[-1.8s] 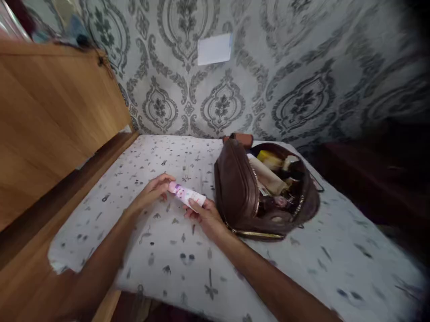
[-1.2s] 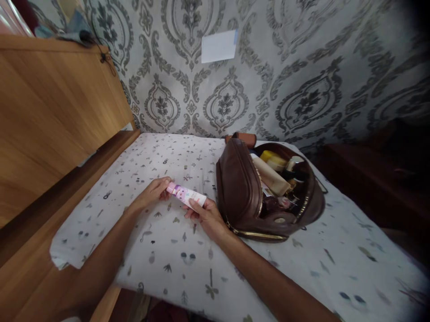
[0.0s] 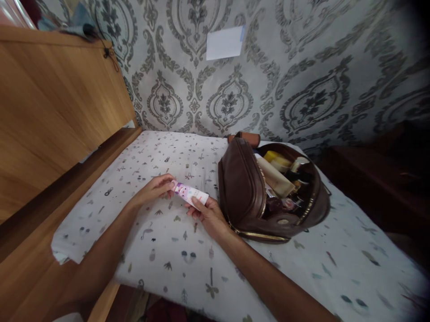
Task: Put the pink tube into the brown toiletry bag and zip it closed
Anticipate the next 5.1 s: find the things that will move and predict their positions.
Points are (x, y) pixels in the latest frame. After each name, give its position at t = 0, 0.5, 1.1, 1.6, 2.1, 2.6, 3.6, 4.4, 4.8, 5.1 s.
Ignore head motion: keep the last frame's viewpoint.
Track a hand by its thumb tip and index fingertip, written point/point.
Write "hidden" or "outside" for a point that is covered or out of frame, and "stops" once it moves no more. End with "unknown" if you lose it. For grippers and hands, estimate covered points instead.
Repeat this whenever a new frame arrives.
left hand: (176, 183)/(177, 186) (176, 185)/(180, 179) (173, 179)/(168, 195) (175, 189)/(178, 181) (174, 185)/(177, 183) (174, 184)/(174, 187) (173, 182)/(176, 184) (175, 189)/(178, 178) (176, 190)/(177, 182) (176, 189)/(176, 183)

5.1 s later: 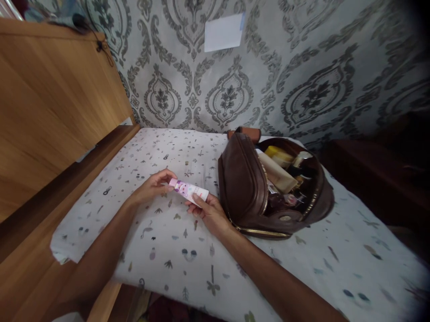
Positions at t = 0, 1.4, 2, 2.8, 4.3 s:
pink and white tube: (189, 191) (189, 191) (188, 190) (195, 179) (274, 173)
left hand: (175, 187)/(176, 181) (176, 188)/(175, 181) (177, 188)/(176, 179) (182, 185)/(174, 173) (238, 181)/(233, 164)
right hand: (192, 194)/(189, 195) (199, 194)/(187, 195) (200, 193)/(188, 196) (210, 196)/(188, 184) (273, 174)/(270, 155)

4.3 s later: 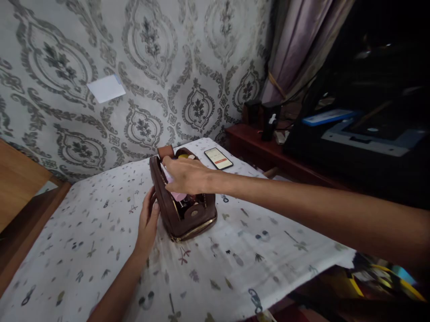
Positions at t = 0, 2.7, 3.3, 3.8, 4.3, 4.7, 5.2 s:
left hand: (156, 201)/(154, 186) (160, 148)/(157, 145) (160, 145)/(158, 141) (160, 143)/(161, 143) (163, 148)/(164, 148) (165, 160)/(166, 154) (178, 191)/(172, 173)

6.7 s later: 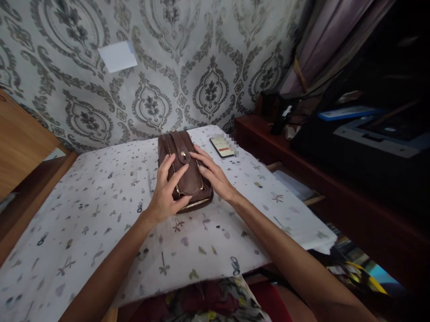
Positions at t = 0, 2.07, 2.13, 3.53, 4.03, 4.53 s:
left hand: (190, 191)/(190, 165) (164, 132)/(164, 134) (164, 133)/(164, 135) unknown
right hand: (198, 167)/(187, 152) (180, 134)/(176, 133) (181, 137)/(177, 134) (172, 181)/(171, 161) stops

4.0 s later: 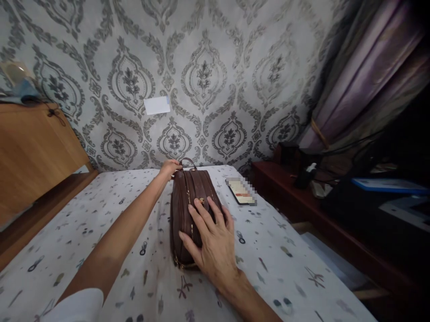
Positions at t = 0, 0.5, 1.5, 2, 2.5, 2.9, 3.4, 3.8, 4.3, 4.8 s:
right hand: (184, 228)/(188, 206) (183, 228)/(188, 205) (188, 230)/(188, 210) (200, 222)/(204, 200) (199, 223)/(203, 201) (198, 223)/(203, 201) (199, 223)/(203, 201) stops

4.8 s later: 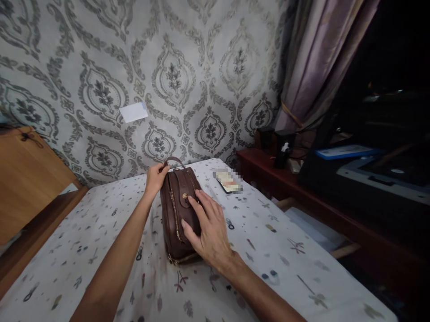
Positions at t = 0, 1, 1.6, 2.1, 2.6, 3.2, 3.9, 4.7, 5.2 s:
left hand: (169, 166)/(166, 174) (171, 170)/(171, 175) (170, 171)/(171, 173) (169, 170)/(169, 173) (169, 170)/(169, 174) (167, 171)/(167, 172) (169, 173)/(167, 174) (181, 168)/(180, 163) (189, 170)/(184, 173)
right hand: (186, 218)/(187, 197) (186, 217)/(187, 198) (185, 169)/(185, 170) (186, 166)/(186, 168) (186, 165)/(187, 168) (182, 167)/(183, 169) (183, 167)/(185, 171) (184, 210)/(180, 192) (188, 223)/(182, 202)

